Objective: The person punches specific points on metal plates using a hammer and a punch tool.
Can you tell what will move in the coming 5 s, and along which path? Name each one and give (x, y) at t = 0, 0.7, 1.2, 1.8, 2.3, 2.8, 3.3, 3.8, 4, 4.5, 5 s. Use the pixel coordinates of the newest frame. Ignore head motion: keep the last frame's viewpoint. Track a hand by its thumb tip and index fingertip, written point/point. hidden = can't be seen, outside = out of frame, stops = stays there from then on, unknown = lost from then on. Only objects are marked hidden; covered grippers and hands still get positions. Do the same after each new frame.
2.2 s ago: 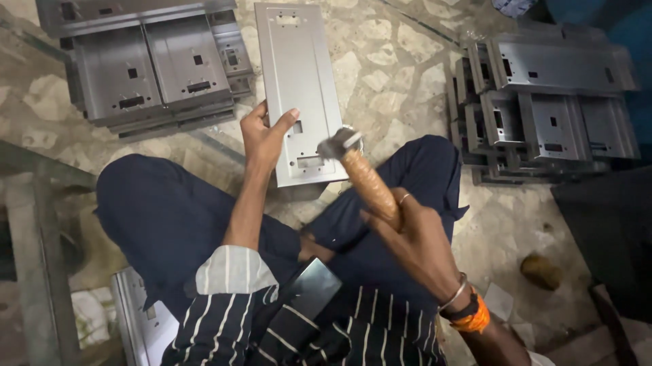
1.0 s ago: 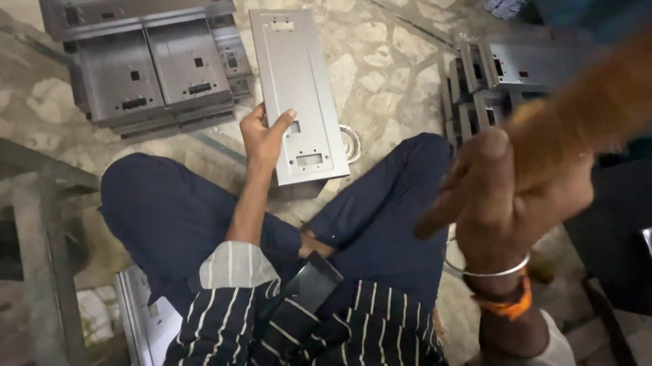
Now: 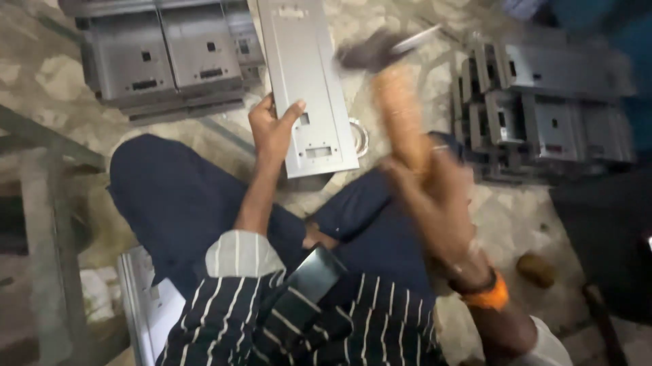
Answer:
silver metal plate with cutouts: (307, 86) (310, 82) (308, 74) (258, 64) (234, 91) (241, 86) (242, 87) (244, 87) (244, 88) (240, 87) (245, 84)
wooden-handled hammer: (407, 137) (389, 140) (384, 113) (396, 114) stops
left hand: (304, 101)/(298, 92) (304, 102)/(297, 92) (304, 95)/(291, 79) (245, 90)/(280, 78) (250, 109)/(285, 101) (260, 125)/(287, 103) (254, 121)/(287, 105) (258, 107)/(288, 104) (258, 110)/(290, 104) (258, 108)/(287, 106) (254, 114)/(289, 101)
right hand: (389, 164)/(400, 159) (372, 143)/(378, 148) (380, 121)/(380, 101) (359, 62)/(337, 80) (338, 143)/(342, 138) (333, 140)/(337, 137) (339, 138)/(343, 137) (336, 142)/(336, 140) (338, 137)/(338, 134) (346, 136)/(348, 133) (318, 158)/(317, 149)

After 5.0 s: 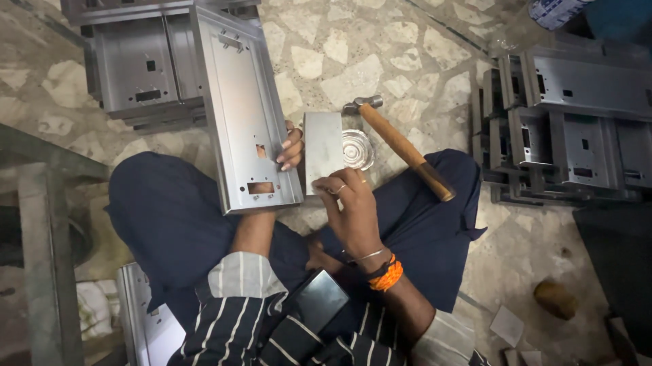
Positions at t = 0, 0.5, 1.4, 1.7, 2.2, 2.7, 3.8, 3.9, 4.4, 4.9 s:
silver metal plate with cutouts: (244, 110) (240, 106) (290, 102) (318, 109) (317, 111) (317, 111) (315, 115) (316, 115) (321, 121) (316, 122)
wooden-handled hammer: (401, 145) (401, 145) (401, 145) (401, 145) (401, 145) (401, 145) (401, 145) (401, 145) (396, 136) (408, 210)
left hand: (253, 140)/(290, 126) (252, 133)/(288, 124) (267, 109)/(285, 106) (306, 128)/(299, 111) (308, 131)/(301, 114) (307, 132)/(300, 113) (307, 135)/(298, 114) (308, 137)/(300, 116) (311, 138)/(304, 119) (308, 139)/(301, 122)
right hand: (318, 191)/(317, 183) (340, 188)/(342, 177) (353, 191)/(343, 177) (348, 203)/(347, 194) (346, 204)/(346, 197) (346, 205)/(346, 195) (354, 199)/(350, 200) (366, 182)/(368, 187) (382, 124)/(391, 122) (392, 235)/(405, 220)

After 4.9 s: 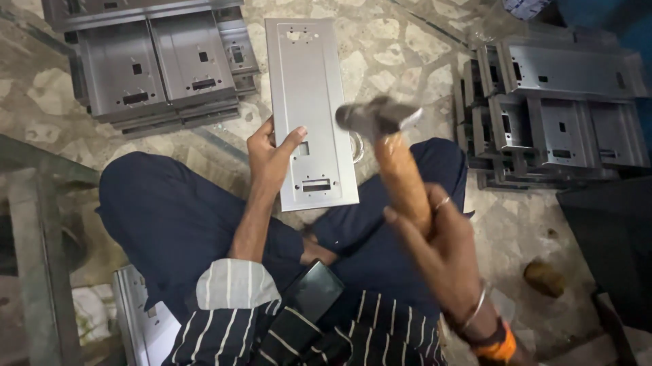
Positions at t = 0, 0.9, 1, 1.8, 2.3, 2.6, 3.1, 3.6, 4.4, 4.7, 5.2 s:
silver metal plate with cutouts: (311, 114) (309, 116) (310, 115) (308, 116) (310, 112) (306, 111) (307, 110) (310, 112) (311, 110) (310, 107) (245, 101)
wooden-handled hammer: (405, 188) (374, 206) (379, 203) (550, 167) (505, 154) (363, 204) (404, 190) (572, 187) (392, 119) (398, 133) (408, 135)
left hand: (303, 131)/(296, 115) (303, 133)/(295, 117) (303, 131)/(296, 118) (302, 131)/(295, 118) (304, 129)/(296, 116) (304, 128)/(295, 116) (300, 126)/(293, 114) (301, 127)/(295, 115) (294, 118)/(293, 112) (292, 118)/(286, 107) (261, 130)/(286, 107)
right hand: (390, 218)/(402, 203) (365, 225)/(382, 213) (370, 224)/(385, 212) (470, 176)/(465, 188) (456, 171)/(470, 157) (360, 224)/(379, 216) (399, 211)/(391, 203) (484, 192)/(467, 181) (382, 126)/(393, 129) (386, 139)/(391, 127) (354, 160)/(356, 157)

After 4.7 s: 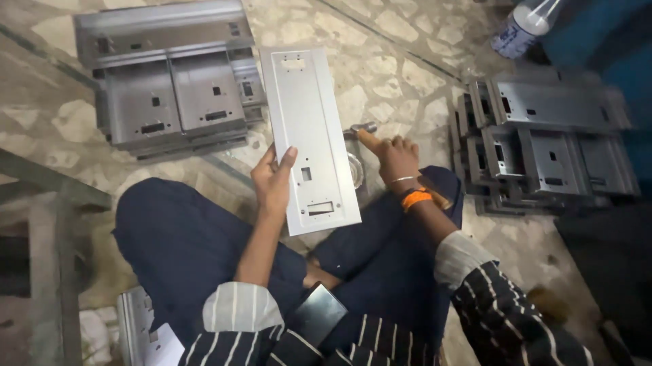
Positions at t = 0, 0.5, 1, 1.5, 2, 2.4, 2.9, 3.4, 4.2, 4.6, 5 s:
silver metal plate with cutouts: (309, 139) (248, 138) (233, 158) (238, 155) (234, 153) (242, 131) (244, 139) (240, 141) stops
left hand: (292, 151)/(285, 139) (263, 165)/(286, 142) (253, 176)/(281, 148) (255, 183)/(285, 154) (255, 178)/(284, 155) (236, 192)/(266, 172) (258, 163)/(290, 148) (253, 158)/(287, 149) (248, 168)/(283, 153) stops
right hand: (382, 164)/(386, 152) (352, 184)/(353, 182) (336, 193)/(340, 188) (337, 201)/(336, 195) (337, 200)/(332, 194) (346, 175)/(345, 169) (339, 184)/(338, 181) (344, 178)/(343, 174) (310, 211)/(301, 207) (332, 213)/(333, 209) (333, 206)/(330, 196)

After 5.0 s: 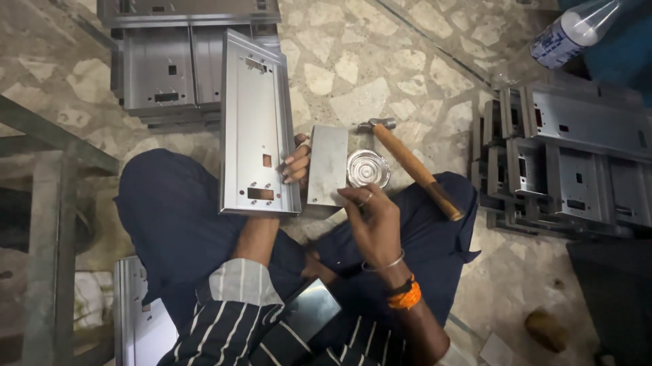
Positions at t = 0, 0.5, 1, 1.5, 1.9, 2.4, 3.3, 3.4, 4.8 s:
silver metal plate with cutouts: (258, 126) (260, 128) (263, 122) (328, 127) (328, 133) (327, 138) (329, 144) (329, 143) (330, 151)
left hand: (265, 151)/(302, 139) (269, 149)/(306, 140) (272, 143)/(305, 140) (292, 141)/(304, 137) (294, 149)/(297, 136) (302, 157)/(297, 143) (309, 155)/(300, 140) stops
right hand: (346, 201)/(345, 191) (333, 178)/(330, 172) (347, 181)/(350, 162) (344, 200)/(354, 172) (345, 207)/(352, 183) (343, 209)/(350, 186) (346, 204)/(352, 186) (347, 204)/(351, 186) (385, 151)/(397, 145)

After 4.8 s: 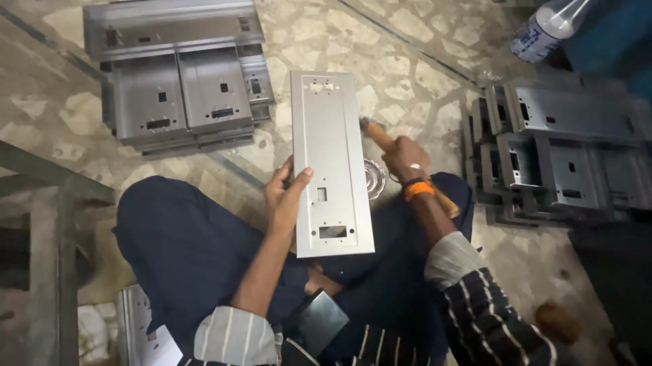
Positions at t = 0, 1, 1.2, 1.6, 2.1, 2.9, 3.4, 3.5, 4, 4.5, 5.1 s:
wooden-handled hammer: (404, 163) (370, 210) (405, 177) (377, 207) (376, 211) (462, 169) (483, 177) (553, 204) (391, 223) (369, 238) (402, 153)
right hand: (384, 156)/(396, 149) (367, 233)/(379, 214) (393, 208)/(403, 191) (374, 227)/(387, 214) (377, 232)/(392, 218) (424, 194)/(440, 184) (444, 210)/(454, 205) (498, 209)/(482, 212) (375, 242)/(395, 242) (363, 257)/(380, 249) (401, 161)/(401, 141)

